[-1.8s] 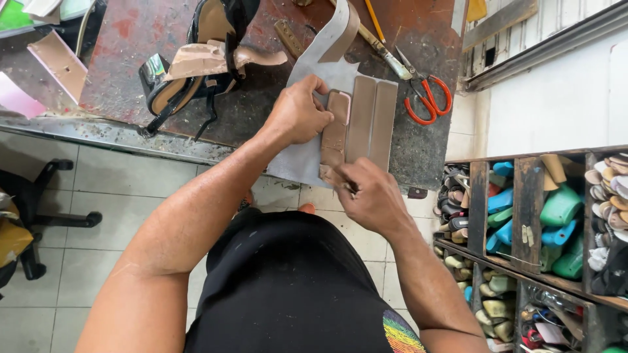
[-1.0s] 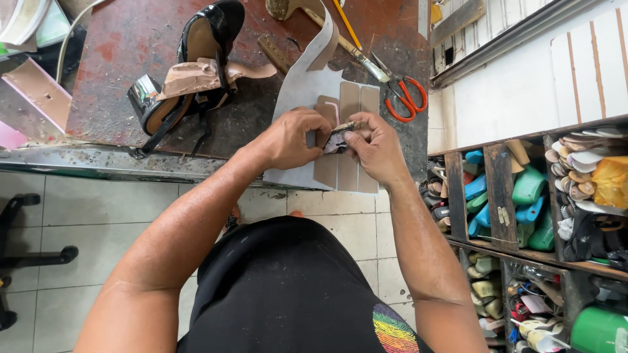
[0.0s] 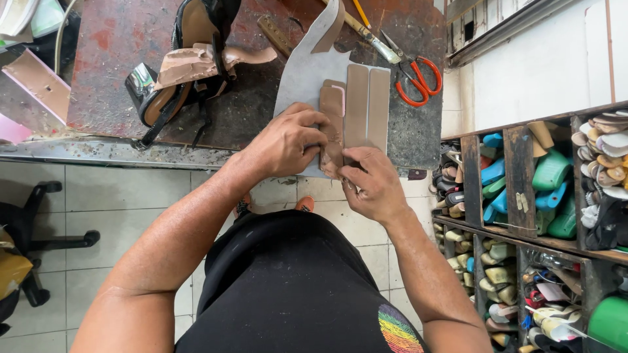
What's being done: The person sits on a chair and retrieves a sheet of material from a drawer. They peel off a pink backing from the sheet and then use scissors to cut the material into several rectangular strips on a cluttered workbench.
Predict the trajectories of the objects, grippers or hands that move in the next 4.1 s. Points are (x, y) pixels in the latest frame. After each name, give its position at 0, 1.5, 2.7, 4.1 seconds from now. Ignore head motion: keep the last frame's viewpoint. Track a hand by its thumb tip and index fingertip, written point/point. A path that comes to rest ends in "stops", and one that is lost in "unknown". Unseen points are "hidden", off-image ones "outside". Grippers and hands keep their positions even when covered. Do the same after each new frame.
white sheet with tan strips: (322, 98) (335, 124) (401, 114) (409, 80)
worn tan strap with pink and black back: (332, 132) (392, 143) (438, 119) (399, 93)
left hand: (318, 148)/(325, 145) (330, 72)/(337, 63) (428, 132)/(421, 134) (386, 98)/(395, 90)
right hand: (344, 172)/(340, 173) (429, 109)/(431, 103) (467, 108)/(484, 95) (382, 35)/(380, 23)

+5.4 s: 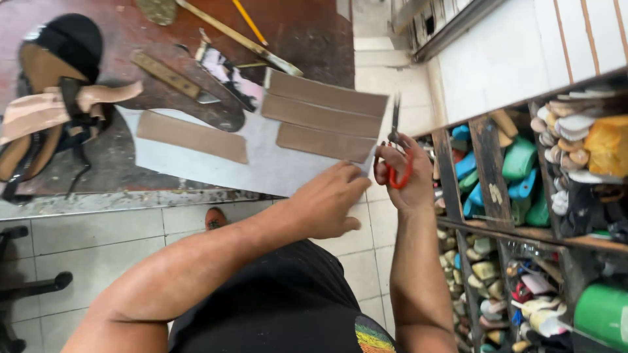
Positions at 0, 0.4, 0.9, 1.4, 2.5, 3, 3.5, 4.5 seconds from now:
white sheet with tan strips: (265, 135) (278, 126) (275, 118) (274, 144) (316, 156) (309, 153) stops
red-handled scissors: (395, 149) (389, 153) (387, 157) (401, 151) (413, 148) (407, 144) (396, 147) (391, 138)
left hand: (355, 222)/(368, 181) (343, 182)/(348, 167) (343, 178)/(351, 173) (319, 208)/(334, 195) (378, 176)/(364, 174) (361, 171)/(358, 178) (365, 172)/(360, 178) (368, 172)/(362, 177)
right hand: (386, 148)/(391, 136) (376, 151)/(387, 139) (374, 156)/(387, 145) (385, 160)/(389, 143) (424, 154)/(405, 164) (411, 146)/(402, 155) (401, 151)/(389, 159) (395, 149)/(388, 149)

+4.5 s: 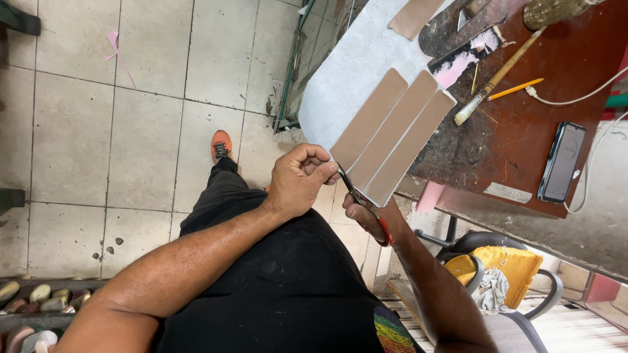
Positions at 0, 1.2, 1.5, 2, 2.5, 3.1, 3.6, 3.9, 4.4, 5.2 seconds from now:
white sheet with tan strips: (378, 93) (378, 86) (376, 85) (376, 85) (375, 81) (376, 80) (379, 82) (380, 81) (387, 87) (408, 45)
red-handled scissors: (363, 202) (365, 201) (364, 200) (362, 197) (361, 194) (357, 192) (356, 192) (355, 221) (341, 246) (403, 195)
left hand: (335, 164)/(329, 158) (334, 163)/(327, 158) (334, 163)/(328, 157) (333, 165)/(325, 158) (332, 165)/(322, 154) (329, 166)/(318, 150) (324, 164)/(315, 146) (306, 162)/(301, 133) (330, 151)/(334, 154) (348, 141)/(341, 143)
right hand: (348, 206)/(345, 202) (361, 204)/(345, 200) (352, 202)/(345, 198) (343, 199)/(341, 192) (337, 194)/(339, 188) (336, 192)/(339, 190) (337, 205)/(343, 187) (339, 239)/(339, 215) (319, 249)/(326, 228) (396, 171)/(414, 182)

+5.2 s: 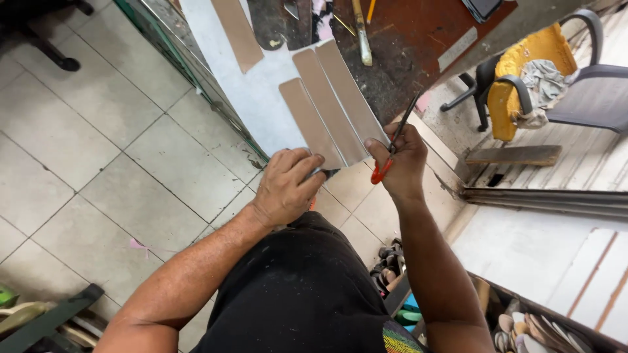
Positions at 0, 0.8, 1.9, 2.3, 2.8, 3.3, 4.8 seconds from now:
white sheet with tan strips: (285, 83) (290, 72) (260, 86) (252, 99) (332, 84) (304, 87) (303, 92)
red-handled scissors: (392, 147) (412, 53) (386, 146) (364, 74) (469, 73) (427, 162) (355, 168)
left hand: (324, 174)/(322, 177) (302, 115)/(305, 98) (239, 88)/(204, 74) (232, 88)/(234, 66) (317, 65)/(348, 57) (354, 115)/(348, 88) (334, 139)/(333, 132)
right hand: (371, 140)/(389, 131) (400, 71)/(416, 46) (364, 151)/(386, 135) (344, 75)/(351, 58) (437, 61)/(453, 32) (409, 153)/(419, 138) (351, 162)/(345, 174)

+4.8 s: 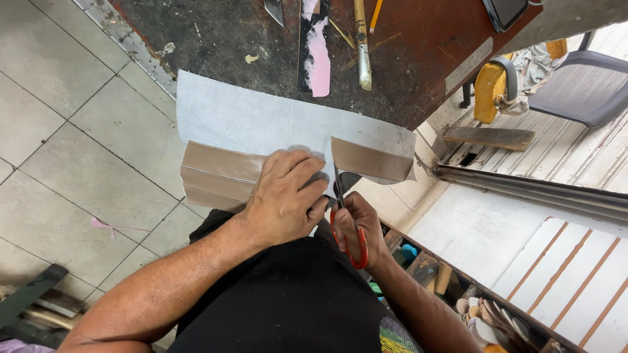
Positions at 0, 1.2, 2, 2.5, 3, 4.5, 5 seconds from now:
white sheet with tan strips: (289, 142) (281, 137) (272, 132) (269, 131) (270, 131) (291, 145) (328, 160)
red-handled scissors: (343, 211) (342, 205) (340, 203) (340, 199) (339, 194) (420, 210) (484, 163)
left hand: (325, 195)/(324, 188) (319, 188)/(319, 185) (317, 183)/(311, 184) (316, 181)/(309, 183) (315, 182)/(308, 185) (323, 195)/(323, 186) (317, 172)/(318, 107)
right hand: (341, 208)/(332, 212) (330, 198)/(344, 199) (330, 194)/(333, 202) (332, 187)/(332, 198) (330, 181)/(329, 194) (405, 199)/(405, 200) (453, 149)/(482, 145)

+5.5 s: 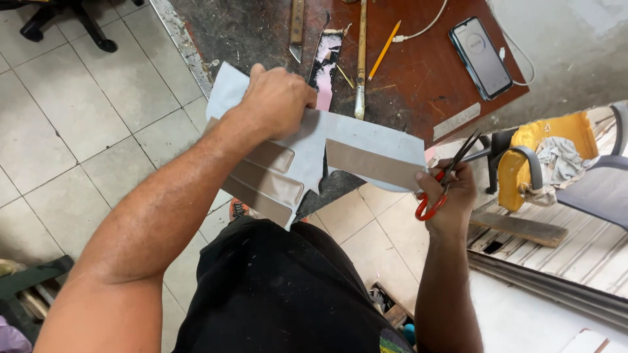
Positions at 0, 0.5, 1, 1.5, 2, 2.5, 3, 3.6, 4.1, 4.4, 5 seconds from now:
white sheet with tan strips: (309, 147) (305, 124) (299, 130) (313, 150) (325, 165) (326, 161) stops
red-handled scissors: (444, 178) (401, 209) (392, 224) (413, 237) (402, 248) (392, 251) (392, 252) (392, 255) (389, 250) (389, 245) (387, 235)
left hand: (298, 107)/(308, 112) (320, 85)/(343, 73) (349, 256)/(358, 217) (365, 224)/(362, 213) (373, 223)/(360, 208) (373, 221)/(359, 208) (370, 223)/(355, 210) (371, 223)/(355, 210) (371, 224)/(355, 211) (374, 226)/(358, 212) (372, 229)/(358, 215)
right hand: (419, 173)/(440, 166) (380, 209)/(392, 197) (360, 215)/(380, 209) (412, 243)/(397, 229) (398, 249)/(383, 250) (388, 249)/(377, 252) (385, 253)/(376, 254) (385, 256)/(377, 256) (381, 250)/(376, 254) (378, 247)/(376, 252) (378, 235)/(376, 245)

